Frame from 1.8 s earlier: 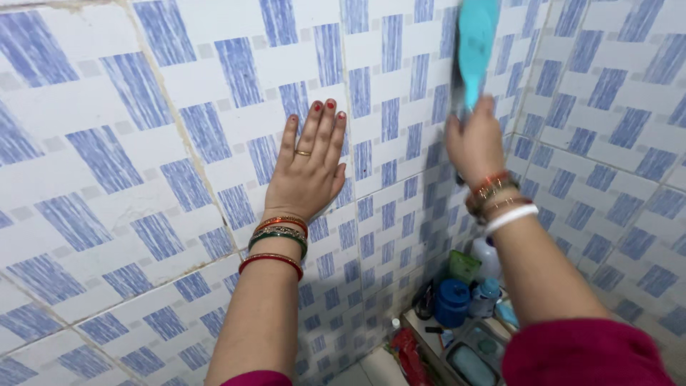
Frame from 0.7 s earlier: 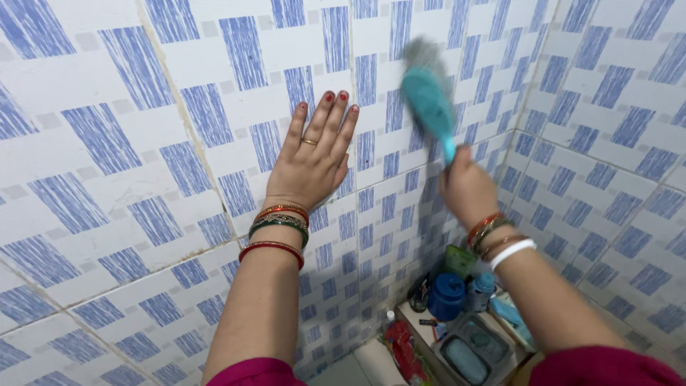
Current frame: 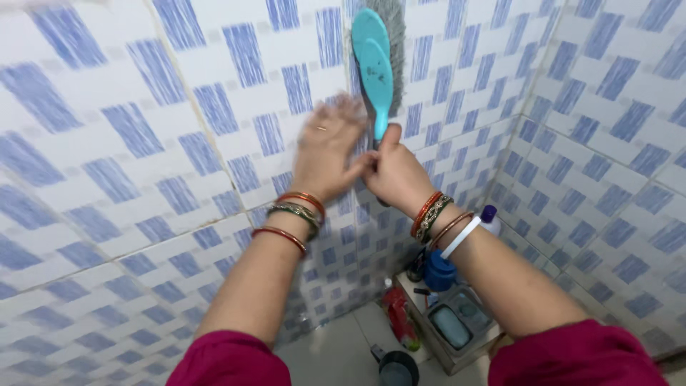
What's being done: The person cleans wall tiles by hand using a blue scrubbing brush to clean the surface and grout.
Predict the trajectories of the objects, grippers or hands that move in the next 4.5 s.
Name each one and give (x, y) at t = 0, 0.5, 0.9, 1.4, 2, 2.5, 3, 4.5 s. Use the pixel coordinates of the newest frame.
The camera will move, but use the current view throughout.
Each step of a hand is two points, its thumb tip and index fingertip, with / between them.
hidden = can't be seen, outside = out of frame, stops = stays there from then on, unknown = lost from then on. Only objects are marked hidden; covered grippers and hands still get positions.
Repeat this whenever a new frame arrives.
turquoise scrubbing brush with grey bristles: (378, 91) (350, 61) (343, 61) (358, 41) (362, 12) (372, 126) (402, 116) outside
left hand: (376, 146)/(363, 109) (352, 85)/(335, 91) (335, 89)/(312, 101) (358, 72)/(333, 88) (364, 47)/(341, 58) (362, 131)/(345, 132) (386, 122)/(371, 124) (371, 16)/(349, 24)
right hand: (369, 159)/(388, 142) (403, 85)/(397, 68) (461, 26)/outside (491, 40)/outside (478, 68)/outside (472, 71)/outside (474, 71)/outside (471, 73)/outside

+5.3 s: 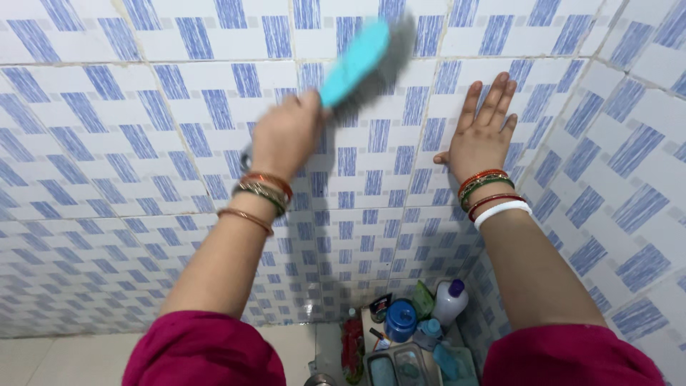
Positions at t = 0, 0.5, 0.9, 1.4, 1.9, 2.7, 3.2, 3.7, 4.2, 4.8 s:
turquoise scrubbing brush with grey bristles: (339, 86) (350, 170) (340, 125) (328, 103) (309, 135) (351, 127) (299, 129) (300, 184) (336, 180) (342, 207)
left hand: (325, 113)/(307, 118) (340, 187)/(331, 182) (323, 140)/(308, 143) (325, 120)/(303, 122) (309, 151)/(288, 154) (341, 144)/(322, 148) (296, 148)/(276, 152) (299, 190)/(277, 192) (331, 180)/(312, 182) (337, 209)/(320, 209)

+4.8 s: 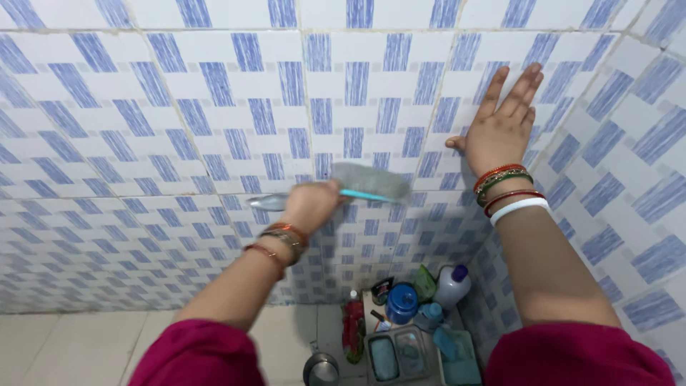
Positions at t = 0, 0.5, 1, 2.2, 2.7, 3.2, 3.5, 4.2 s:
turquoise scrubbing brush with grey bristles: (348, 191) (373, 148) (280, 142) (444, 131) (479, 151) (523, 130) (430, 168) (442, 126)
left hand: (343, 192)/(325, 193) (365, 162)/(342, 165) (280, 158)/(256, 166) (411, 162)/(399, 134) (386, 113)/(395, 62) (382, 111)/(392, 63) stops
right hand: (443, 141)/(510, 66) (445, 143)/(512, 71) (445, 142)/(512, 70) (425, 187)/(422, 179) (443, 179)/(446, 181) (479, 160)/(485, 163) (406, 191)/(414, 193) (420, 166)/(422, 153)

